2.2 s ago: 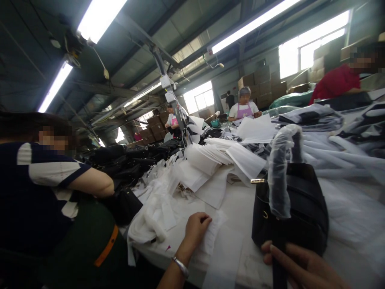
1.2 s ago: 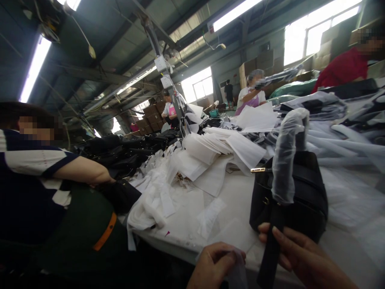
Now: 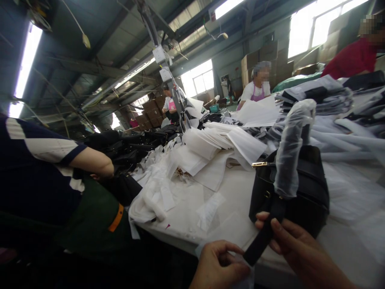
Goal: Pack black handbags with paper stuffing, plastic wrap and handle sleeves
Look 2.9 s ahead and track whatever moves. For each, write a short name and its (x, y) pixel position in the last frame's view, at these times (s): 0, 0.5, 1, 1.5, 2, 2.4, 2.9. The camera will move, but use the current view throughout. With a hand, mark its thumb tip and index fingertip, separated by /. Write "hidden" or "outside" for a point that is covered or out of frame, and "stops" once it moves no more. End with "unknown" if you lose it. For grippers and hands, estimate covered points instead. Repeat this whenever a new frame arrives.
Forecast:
black handbag: (290, 191) (290, 191) (293, 190) (293, 190) (293, 189) (304, 197) (296, 188)
clear plastic strap sleeve: (241, 269) (245, 268) (250, 265) (258, 267) (256, 248) (263, 241) (268, 235)
left hand: (251, 272)/(245, 256) (254, 275)/(246, 255) (261, 236)/(261, 247) (260, 267)/(246, 224) (259, 230)/(244, 200) (270, 225)/(258, 195) (267, 202)/(259, 188)
right hand: (269, 219)/(256, 217) (266, 220)/(254, 219) (268, 217)/(253, 216) (267, 219)/(254, 221) (265, 215)/(257, 226) (284, 230)/(279, 248) (272, 219)/(273, 237)

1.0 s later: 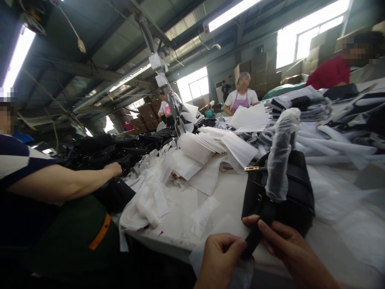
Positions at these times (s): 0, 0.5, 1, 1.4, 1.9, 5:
black handbag: (280, 193) (279, 193) (280, 192) (289, 199) (282, 190) hidden
clear plastic strap sleeve: (242, 269) (249, 270) (246, 251) (253, 244) (258, 238) hidden
left hand: (251, 239)/(252, 250) (249, 270)/(238, 227) (249, 233)/(235, 204) (259, 228)/(248, 198) (256, 204)/(249, 192) unknown
right hand: (258, 220)/(244, 220) (257, 222)/(245, 224) (254, 218)/(248, 229) (272, 232)/(269, 250) (261, 221)/(263, 239) outside

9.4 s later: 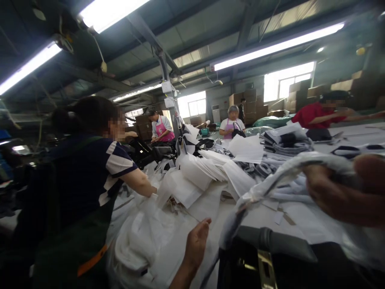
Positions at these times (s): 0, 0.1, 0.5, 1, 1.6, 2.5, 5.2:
black handbag: hidden (272, 261) (271, 251) (277, 261) (273, 264) (272, 262) (265, 250)
white wrapping sheet: (239, 178) (239, 178) (239, 178) (239, 178) (239, 178) (239, 178) (254, 253)
left hand: (207, 223)/(211, 219) (219, 224)/(229, 228) (218, 229)/(221, 226) (227, 265)/(229, 243) (257, 285)/(269, 275) outside/(277, 287) (266, 268)/(268, 257)

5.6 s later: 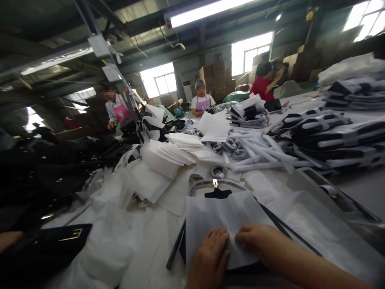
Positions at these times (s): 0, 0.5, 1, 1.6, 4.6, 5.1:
left hand: (226, 253)/(230, 235) (232, 259)/(235, 236) stops
right hand: (245, 242)/(238, 245) (248, 244)/(232, 238) stops

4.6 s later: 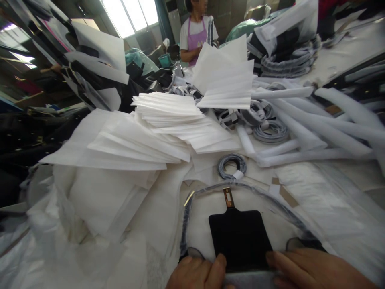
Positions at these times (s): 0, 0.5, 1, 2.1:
white wrapping sheet: hidden (246, 276) outside outside

